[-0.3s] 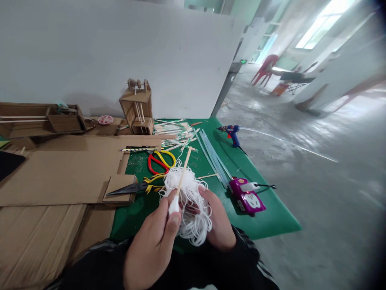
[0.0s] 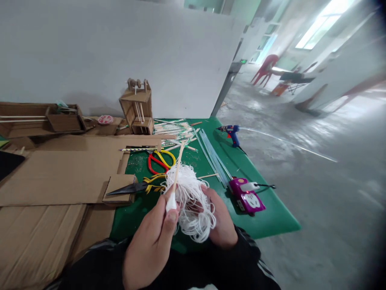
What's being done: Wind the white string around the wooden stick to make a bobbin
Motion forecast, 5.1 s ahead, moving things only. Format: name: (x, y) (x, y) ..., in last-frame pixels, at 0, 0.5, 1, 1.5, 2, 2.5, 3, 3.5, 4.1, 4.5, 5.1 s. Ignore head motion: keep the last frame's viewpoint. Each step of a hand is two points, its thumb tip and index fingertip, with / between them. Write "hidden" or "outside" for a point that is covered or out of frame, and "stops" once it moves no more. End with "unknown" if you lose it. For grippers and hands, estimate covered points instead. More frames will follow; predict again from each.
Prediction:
wooden stick wound with white string: (173, 198) (169, 195) (161, 189) (168, 193) (161, 189) (155, 194) (168, 197) stops
loose bundle of white string: (191, 201) (189, 203) (185, 201) (182, 201) (186, 203) stops
left hand: (174, 207)/(176, 190) (172, 204)/(175, 194) (163, 197)/(170, 188) (169, 202)/(177, 196) (163, 196)/(172, 204) (158, 202)/(170, 203) (168, 207)/(172, 209) (168, 205)/(172, 206) (169, 205)/(174, 209) (166, 204)/(170, 200) (168, 204)/(172, 203)
right hand: (199, 184)/(201, 200) (197, 186)/(198, 205) (199, 191)/(196, 204) (187, 199)/(184, 189) (192, 188)/(182, 185) (192, 190)/(183, 188) (192, 190)/(183, 187) (176, 203)/(177, 195) (184, 196)/(179, 191) (185, 195)/(178, 188) (186, 196)/(179, 188)

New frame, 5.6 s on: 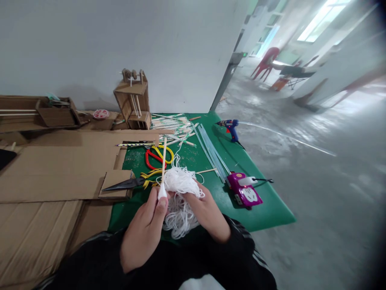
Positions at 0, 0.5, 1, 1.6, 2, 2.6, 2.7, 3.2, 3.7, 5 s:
wooden stick wound with white string: (162, 188) (162, 188) (151, 187) (172, 181) (171, 175) (173, 177) (179, 176) (177, 171) (173, 173) (174, 179)
loose bundle of white string: (181, 200) (182, 201) (182, 201) (184, 206) (185, 205) (184, 209) (184, 211) (182, 210) (179, 212) (181, 214)
left hand: (164, 196)/(168, 192) (164, 195)/(167, 188) (154, 194)/(160, 208) (173, 197)/(168, 183) (173, 191)/(170, 181) (174, 194)/(176, 177) (180, 200)/(180, 178) (178, 191)/(182, 189) (175, 189)/(180, 187) (179, 200)/(185, 195)
right hand: (182, 187)/(175, 178) (182, 186)/(176, 176) (189, 187)/(189, 192) (185, 189)/(185, 192) (186, 185)/(183, 185) (181, 197)/(178, 190) (182, 198)/(179, 194) (181, 188)/(181, 194) (180, 194)/(178, 196) (175, 198)/(169, 192)

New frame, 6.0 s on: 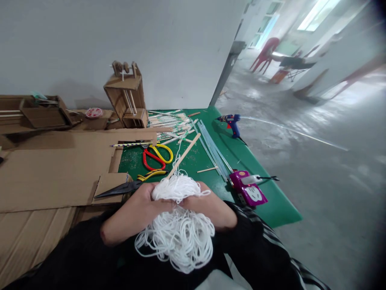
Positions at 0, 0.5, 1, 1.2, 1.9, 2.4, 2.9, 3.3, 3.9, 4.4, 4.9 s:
wooden stick wound with white string: (167, 180) (167, 180) (168, 177) (169, 179) (163, 177) (169, 179) (164, 178) (157, 180) (161, 179) stops
left hand: (179, 205)/(181, 195) (177, 209)/(180, 196) (177, 204)/(181, 193) (179, 206)/(182, 194) (179, 200)/(180, 185) (180, 207)/(183, 193) (181, 203)/(181, 195) (180, 202)/(178, 191) (183, 201)/(183, 190) (176, 195)/(179, 188) (177, 192)/(175, 181)
right hand: (170, 206)/(161, 202) (170, 201)/(160, 195) (169, 203)/(160, 194) (174, 212)/(165, 197) (178, 204)/(182, 204) (176, 208)/(177, 206) (174, 198)/(167, 201) (181, 205)/(178, 199) (182, 199)/(174, 196) (189, 190)/(184, 195) (185, 192)/(181, 196)

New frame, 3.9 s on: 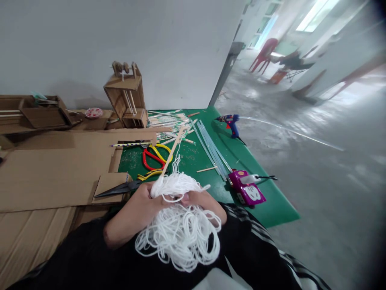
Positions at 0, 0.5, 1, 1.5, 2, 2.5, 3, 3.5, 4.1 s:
wooden stick wound with white string: (160, 179) (161, 176) (162, 176) (145, 179) (134, 178) (136, 186) (143, 192) (147, 193) (147, 192)
loose bundle of white string: (179, 221) (180, 217) (179, 215) (175, 208) (174, 210) (176, 213) (177, 210) (179, 218) (175, 214)
left hand: (182, 200)/(182, 189) (176, 194)/(179, 187) (177, 191)/(175, 180) (158, 183)/(156, 187) (151, 182)/(155, 198) (161, 183)/(160, 193) (169, 191)/(170, 188) (170, 194)/(163, 190) (171, 194)/(162, 191)
right hand: (181, 198)/(173, 195) (188, 189)/(183, 194) (184, 191)/(180, 195) (180, 189)/(173, 187) (176, 195)/(169, 190) (179, 198)/(168, 191) (185, 192)/(170, 187) (184, 201)/(176, 202) (188, 200)/(186, 205)

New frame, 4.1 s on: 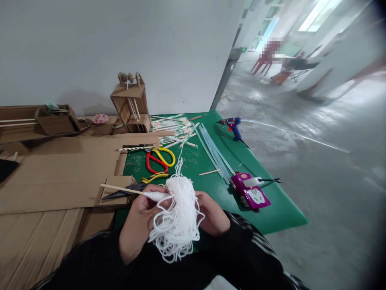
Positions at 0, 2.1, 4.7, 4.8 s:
wooden stick wound with white string: (151, 195) (125, 214) (168, 223) (146, 216)
left hand: (173, 197)/(165, 194) (143, 215)/(141, 207) (189, 247)/(195, 216) (166, 225)/(169, 204)

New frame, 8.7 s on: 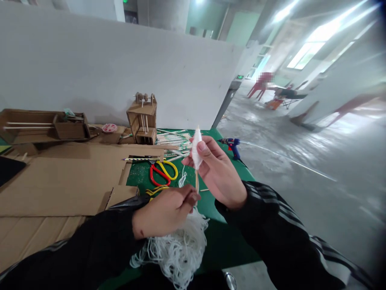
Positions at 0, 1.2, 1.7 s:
wooden stick wound with white string: (197, 155) (180, 161) (180, 161)
left hand: (197, 195)/(197, 206) (187, 173)/(194, 176) (177, 172)/(179, 175)
right hand: (200, 141)/(196, 143) (182, 185)/(179, 187) (177, 177)/(178, 184)

